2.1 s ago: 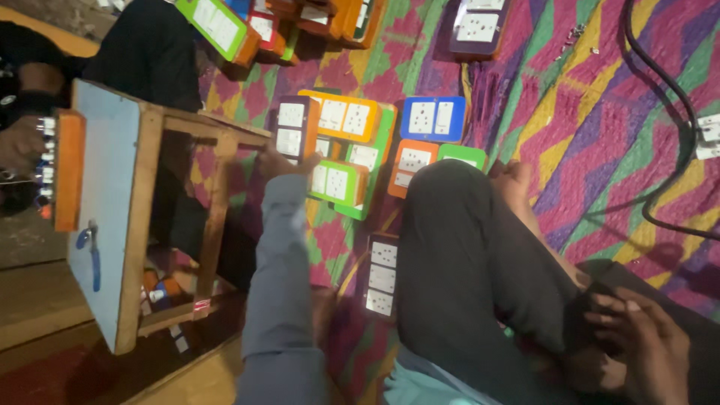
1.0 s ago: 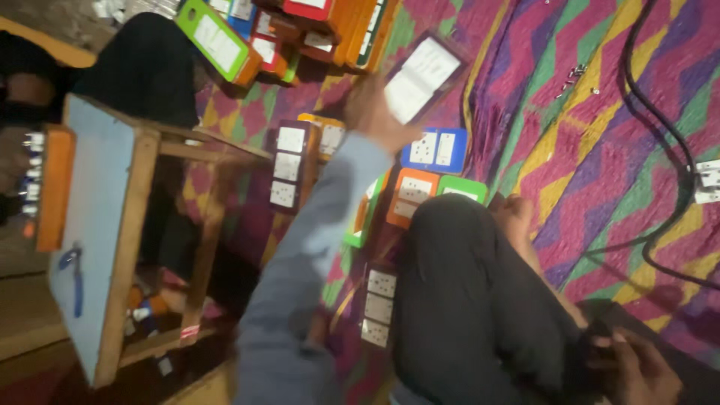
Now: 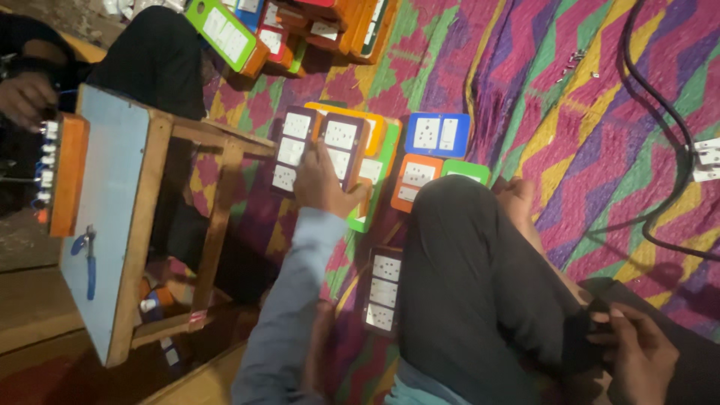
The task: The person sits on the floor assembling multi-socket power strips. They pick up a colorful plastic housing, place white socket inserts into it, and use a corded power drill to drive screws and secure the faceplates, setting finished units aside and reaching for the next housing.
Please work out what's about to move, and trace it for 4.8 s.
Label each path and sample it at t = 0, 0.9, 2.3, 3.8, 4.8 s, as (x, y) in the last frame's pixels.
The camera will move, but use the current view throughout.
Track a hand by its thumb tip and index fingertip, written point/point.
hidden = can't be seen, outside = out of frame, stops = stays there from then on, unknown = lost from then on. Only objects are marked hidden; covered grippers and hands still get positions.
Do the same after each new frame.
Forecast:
small orange socket box: (415, 182) (425, 168) (308, 127) (298, 132) (298, 132)
small green socket box: (465, 172) (465, 172) (465, 172) (401, 153) (297, 189)
left hand: (364, 186)/(324, 141) (427, 170)/(440, 151) (340, 123)/(286, 87) (395, 161)/(398, 111) (297, 192)/(295, 163)

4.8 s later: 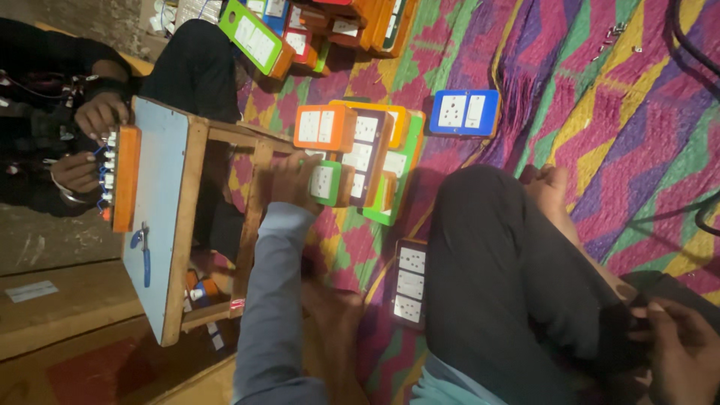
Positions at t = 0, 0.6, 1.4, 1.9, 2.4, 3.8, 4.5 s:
small blue socket box: (464, 113) (464, 113) (467, 114) (405, 91) (302, 140) (309, 147) (309, 147)
dark brown three-module power strip: (409, 285) (409, 285) (409, 285) (409, 285) (409, 285) (366, 247) (382, 241)
left hand: (323, 186)/(320, 157) (324, 184)/(323, 159) (442, 138)/(479, 89) (419, 122)/(401, 80) (326, 147)/(302, 133) (384, 240)/(355, 230) (354, 240)/(329, 231)
right hand: (654, 309)/(650, 311) (652, 310)/(650, 309) (652, 308)/(651, 302) (662, 306)/(657, 307) (659, 310)/(657, 308) (654, 312)/(650, 312) (641, 317)/(636, 312)

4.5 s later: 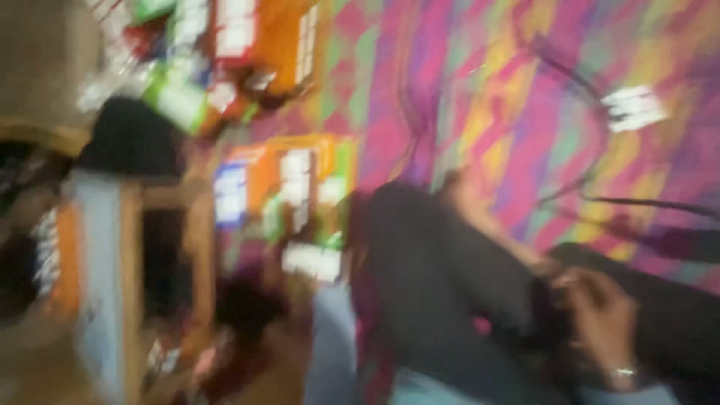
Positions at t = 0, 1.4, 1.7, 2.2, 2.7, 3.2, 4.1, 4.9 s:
yellow faceplate with white sockets: hidden outside (688, 335) (495, 155) (494, 144) (529, 193) (492, 152) (528, 157)
open wooden housing box: hidden outside (637, 273) (487, 175) (493, 115) (488, 139) stops
blue corded power drill: hidden outside outside outside outside outside outside (582, 304)
left hand: (314, 265)/(289, 262) (607, 397)/(635, 389) (421, 213)/(415, 203) (436, 207)/(425, 191) (434, 199)/(409, 168) (463, 197)/(464, 172) (440, 156)/(453, 148) (467, 158)/(475, 147)
right hand: (570, 281)/(568, 278) outside (659, 357)/outside (474, 184)/(502, 123) (473, 173)/(491, 114) (566, 256)/(638, 225) outside (559, 346)/(584, 318)

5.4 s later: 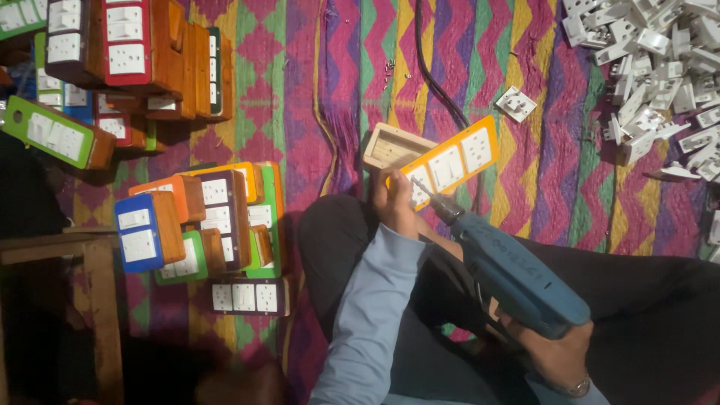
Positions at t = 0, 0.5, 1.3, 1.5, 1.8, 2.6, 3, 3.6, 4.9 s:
yellow faceplate with white sockets: (447, 166) (451, 170) (459, 173) (465, 180) (461, 174) (471, 183) (471, 185) (476, 186) (436, 168)
blue corded power drill: (518, 273) (527, 272) (539, 287) (552, 292) (568, 289) (592, 294) (594, 296) (605, 280) (593, 240)
left hand: (398, 174)/(404, 169) (402, 177)/(408, 170) (424, 183)/(426, 172) (423, 185)/(423, 172) (433, 202)/(443, 184) (442, 208)/(456, 186) (441, 208)/(457, 187) (445, 214)/(449, 204) (430, 168)/(430, 152)
right hand: (507, 318)/(518, 292) (517, 318)/(531, 286) (528, 333)/(539, 308) (539, 339)/(551, 312) (552, 339)/(562, 312) (569, 343)/(581, 320) (573, 345)/(581, 318) (578, 341)/(590, 302) (554, 270)/(546, 244)

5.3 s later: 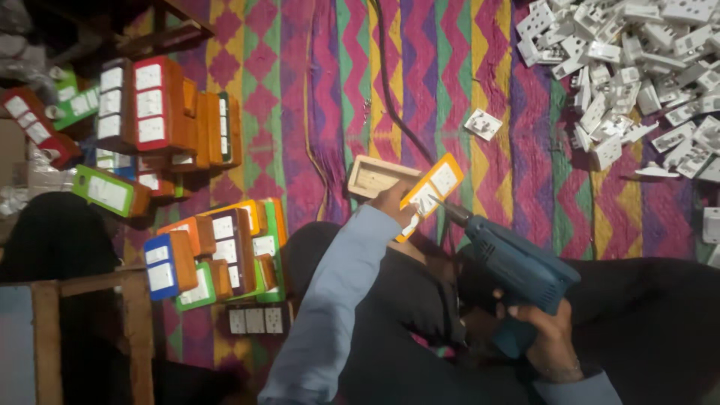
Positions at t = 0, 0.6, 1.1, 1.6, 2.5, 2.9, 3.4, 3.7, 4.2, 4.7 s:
yellow faceplate with white sockets: (426, 198) (434, 205) (435, 201) (434, 205) (435, 205) (434, 208) (435, 210) (435, 210) (433, 212) (431, 218)
blue corded power drill: (520, 264) (513, 267) (514, 267) (513, 271) (512, 272) (512, 274) (525, 266) (521, 266) (517, 268) (535, 262)
left hand: (415, 206)/(412, 188) (425, 211)/(420, 195) (423, 209)/(419, 194) (422, 211)/(420, 197) (424, 222)/(425, 192) (430, 223)/(423, 197) (430, 219)/(429, 193) (431, 220)/(432, 190) (432, 222)/(432, 195) (441, 214)/(433, 186)
right hand: (518, 311)/(509, 284) (512, 313)/(503, 284) (513, 313)/(504, 286) (515, 314)/(505, 289) (510, 313)/(507, 297) (510, 318)/(507, 302) (523, 313)/(515, 288) (518, 312)/(511, 290) (515, 311)/(511, 297) (528, 308)/(522, 285)

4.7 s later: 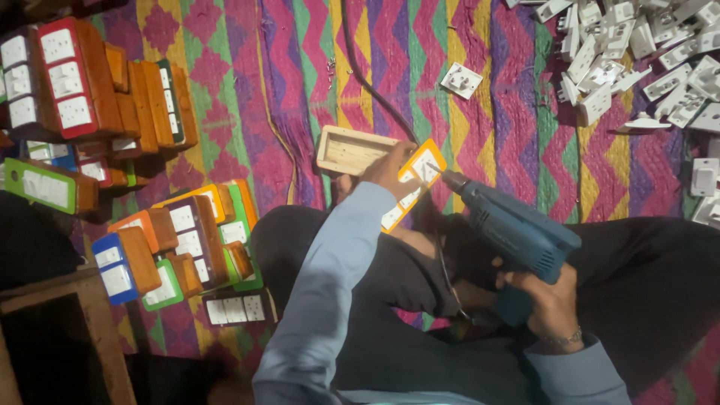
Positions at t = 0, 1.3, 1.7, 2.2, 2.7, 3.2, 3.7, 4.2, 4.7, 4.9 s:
yellow faceplate with white sockets: (409, 187) (403, 174) (354, 155) (370, 182) (371, 173) stops
blue corded power drill: (519, 228) (532, 225) (544, 225) (540, 223) (489, 243) (451, 240) (453, 239) (444, 246) stops
left hand: (419, 182)/(410, 152) (406, 168)/(401, 140) (354, 167)/(339, 139) (347, 201)/(344, 183) (347, 202)/(338, 184) (349, 191)/(344, 174) (351, 193)/(349, 178) (353, 194)/(349, 185) stops
right hand: (513, 277)/(506, 254) (525, 274)/(516, 244) (534, 271)/(527, 232) (528, 273)/(522, 237) (493, 293)/(482, 261) (459, 288)/(452, 267) (462, 288)/(452, 267) (457, 287)/(456, 257) (459, 287)/(455, 243) (459, 286)/(458, 242)

